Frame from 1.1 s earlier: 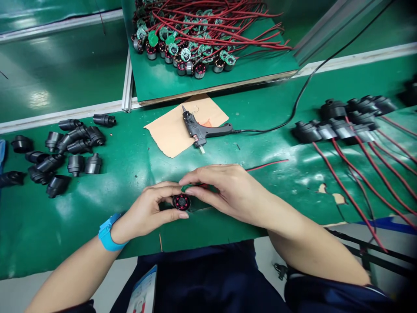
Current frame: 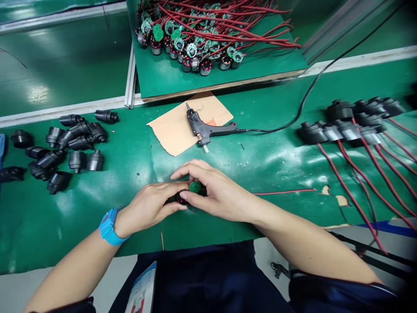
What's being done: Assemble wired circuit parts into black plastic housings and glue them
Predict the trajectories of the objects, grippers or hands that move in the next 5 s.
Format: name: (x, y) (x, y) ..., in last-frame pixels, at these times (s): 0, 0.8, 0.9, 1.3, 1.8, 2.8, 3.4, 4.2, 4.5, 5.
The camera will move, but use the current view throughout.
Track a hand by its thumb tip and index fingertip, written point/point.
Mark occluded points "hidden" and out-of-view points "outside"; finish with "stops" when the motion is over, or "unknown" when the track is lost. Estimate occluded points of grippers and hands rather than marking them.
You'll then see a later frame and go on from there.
black hot glue gun: (205, 130) (205, 130) (205, 130) (206, 131) (238, 175) (210, 168) (208, 129) stops
black plastic housing: (179, 198) (170, 210) (172, 208) (158, 201) (129, 191) (127, 190) (138, 194) (151, 187) (150, 185) (147, 183)
circuit part with red wire: (189, 193) (178, 208) (184, 203) (174, 191) (155, 178) (151, 180) (158, 184) (166, 181) (166, 180) (162, 181)
left hand: (186, 207)/(191, 188) (182, 225)/(193, 209) (181, 222)/(190, 206) (177, 204)/(174, 195) (164, 182)/(157, 180) (159, 181)/(153, 183) (166, 185)/(161, 183) (173, 190)/(175, 170) (170, 184)/(177, 169) (168, 183)/(166, 165)
right hand: (184, 194)/(174, 179) (186, 228)/(187, 231) (199, 196)/(196, 193) (221, 137)/(214, 123) (223, 189)/(220, 177) (214, 166)/(215, 158) (171, 186)/(170, 183) (189, 189)/(170, 185) (183, 192)/(168, 189) (178, 194)/(167, 191)

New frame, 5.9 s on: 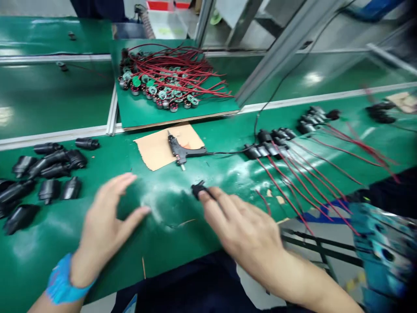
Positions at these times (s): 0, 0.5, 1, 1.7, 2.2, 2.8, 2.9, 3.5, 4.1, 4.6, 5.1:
black plastic housing: (200, 190) (248, 157) stops
black plastic housing: (72, 188) (79, 188) (122, 188) (149, 251) (149, 215) (148, 207) (147, 207) (151, 203) (146, 208) (136, 207) (133, 211)
circuit part with red wire: (201, 192) (252, 158) hidden hidden hidden hidden hidden hidden hidden hidden hidden
circuit part with red wire: hidden hidden (195, 100) (201, 131) (171, 206) (154, 206) (152, 207) (156, 202) (153, 205) (142, 206) (141, 206)
left hand: (145, 206)/(131, 176) (88, 187)/(83, 181) (124, 192)/(120, 181) (151, 270)/(165, 246) (150, 227)/(155, 206) (153, 211)/(150, 199) (152, 211)/(150, 199) (156, 207)/(157, 199) (151, 208)/(154, 199) (148, 205)/(143, 187) (146, 203)/(141, 192)
right hand: (213, 202)/(204, 194) (233, 155)/(239, 148) (199, 105)/(196, 98) (201, 129)/(208, 122) (175, 202)/(170, 198) (157, 203)/(154, 200) (157, 204)/(154, 198) (156, 205)/(151, 196) (150, 212)/(148, 193) (185, 163)/(181, 155) (148, 208)/(155, 211)

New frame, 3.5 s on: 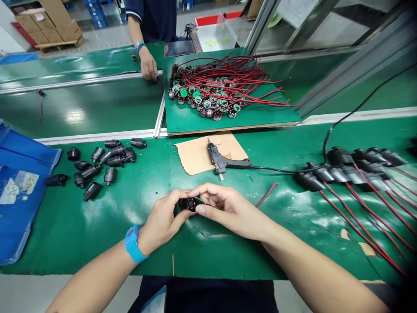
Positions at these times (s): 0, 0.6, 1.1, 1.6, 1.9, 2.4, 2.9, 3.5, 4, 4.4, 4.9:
black hot glue gun: (220, 161) (220, 161) (220, 161) (220, 161) (220, 161) (228, 162) (223, 194) (217, 210) (214, 167) (211, 165) (211, 165)
black plastic housing: (186, 204) (183, 207) (173, 205) (171, 207) (170, 209) (159, 199) (159, 199) (160, 199) (160, 204) (172, 205) (177, 198)
circuit part with red wire: (192, 204) (190, 207) (178, 205) (178, 205) (180, 204) (168, 192) (168, 191) (169, 192) (171, 196) (178, 199) (183, 197)
left hand: (189, 210)/(192, 202) (186, 209)/(191, 201) (183, 205)/(181, 188) (182, 204)/(179, 192) (185, 206)/(184, 195) (173, 196)/(172, 184) (169, 194)/(169, 184) (171, 194)/(170, 185) (175, 199)/(172, 188) (185, 207)/(183, 191) (185, 206)/(187, 188)
right hand: (194, 207)/(189, 198) (187, 212)/(186, 194) (225, 172)/(221, 164) (185, 208)/(191, 213) (208, 183)/(207, 184) (234, 168)/(228, 157) (209, 204)/(216, 198) (212, 207)/(219, 206) (220, 176)/(215, 161) (191, 197)/(190, 197) (201, 202)/(190, 197)

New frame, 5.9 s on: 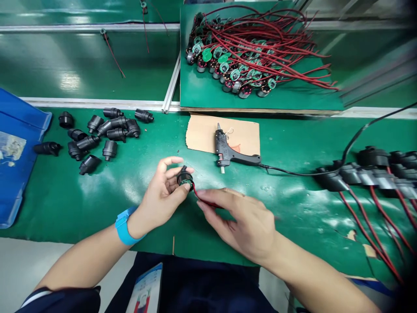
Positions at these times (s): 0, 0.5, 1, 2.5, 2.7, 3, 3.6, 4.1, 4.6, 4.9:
black plastic housing: (184, 179) (200, 194) (330, 189) (326, 188) stops
black plastic housing: (133, 128) (133, 128) (133, 128) (178, 176) (189, 191) (189, 199) (193, 196) (201, 197) stops
circuit part with red wire: (186, 183) (201, 196) (331, 192) hidden hidden hidden hidden hidden hidden hidden
circuit part with red wire: hidden hidden hidden (282, 95) (280, 193) (211, 206) (203, 198) (215, 199) (220, 200) (216, 200)
left hand: (192, 184)/(183, 163) (206, 207)/(194, 164) (138, 132)/(136, 126) (193, 185)/(187, 170) (205, 202)/(200, 185) (205, 205)/(207, 192) (216, 215)/(210, 196) (211, 211)/(215, 193) stops
right hand: (203, 202)/(196, 195) (220, 222)/(200, 201) (338, 202)/(353, 196) (284, 95)/(288, 99) (287, 215)/(284, 210) (218, 205)/(218, 203) (211, 201)/(211, 199) (236, 199)/(222, 189) (235, 201)/(226, 201) (233, 199)/(223, 199)

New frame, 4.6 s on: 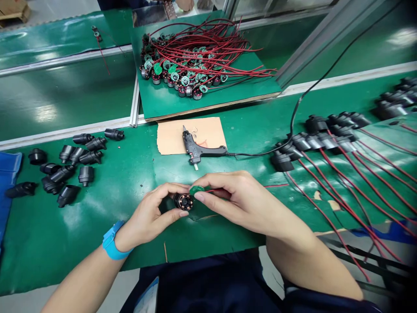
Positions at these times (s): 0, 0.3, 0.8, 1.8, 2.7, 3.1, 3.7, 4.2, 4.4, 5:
black hot glue gun: (195, 150) (195, 150) (195, 150) (197, 149) (212, 173) (207, 186) (204, 145) stops
black plastic housing: (181, 201) (180, 201) (178, 195) (150, 197) (141, 192) (139, 192) (141, 194) (161, 193) (161, 191) (160, 186)
circuit part with red wire: (189, 197) (186, 198) (186, 191) (160, 190) (150, 184) (149, 183) (151, 187) (165, 188) (164, 188) (161, 186)
left hand: (187, 211)/(188, 196) (186, 211)/(186, 194) (179, 200)/(183, 188) (168, 193)/(161, 181) (159, 186)/(152, 179) (158, 185)/(151, 180) (161, 190)/(152, 183) (175, 197)/(173, 180) (172, 195)/(174, 178) (164, 186)/(173, 176)
right hand: (196, 195)/(192, 197) (194, 194)/(189, 196) (188, 196)/(177, 184) (219, 155)/(209, 139) (198, 189)/(212, 186) (193, 192)/(207, 187) (187, 170)/(183, 155) (182, 187)/(169, 186) (181, 193)/(168, 189) (177, 193)/(163, 191)

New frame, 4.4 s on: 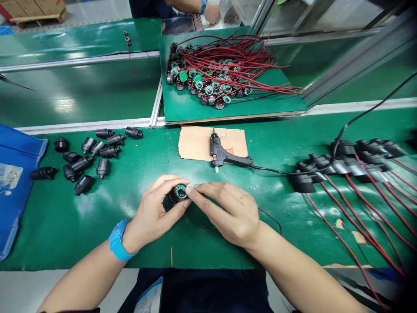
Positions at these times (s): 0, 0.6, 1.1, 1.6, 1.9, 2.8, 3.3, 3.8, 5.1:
black plastic housing: (177, 194) (176, 189) (174, 191) (226, 208) (402, 153) hidden hidden hidden hidden
black plastic housing: (110, 152) (110, 152) (110, 152) (110, 152) (110, 152) (148, 172) (156, 174) (174, 201) (190, 202)
circuit part with red wire: (181, 191) (178, 189) (176, 192) (227, 211) (408, 155) hidden hidden hidden hidden
circuit part with red wire: hidden hidden hidden hidden hidden hidden (218, 103) (230, 209) (198, 205)
left hand: (188, 200)/(191, 183) (181, 190)/(190, 180) (180, 191)/(183, 178) (199, 223)/(195, 181) (161, 172)/(146, 142) (158, 174)/(154, 162) (168, 180)/(163, 163) (191, 204)/(174, 196) (196, 210)/(198, 199)
right hand: (200, 199)/(187, 193) (195, 199)/(182, 194) (188, 200)/(187, 194) (241, 227)/(224, 203) (385, 165)/(416, 158) (238, 106)/(233, 96) (220, 103)/(228, 106) (247, 209)/(242, 202) (203, 209)/(192, 188)

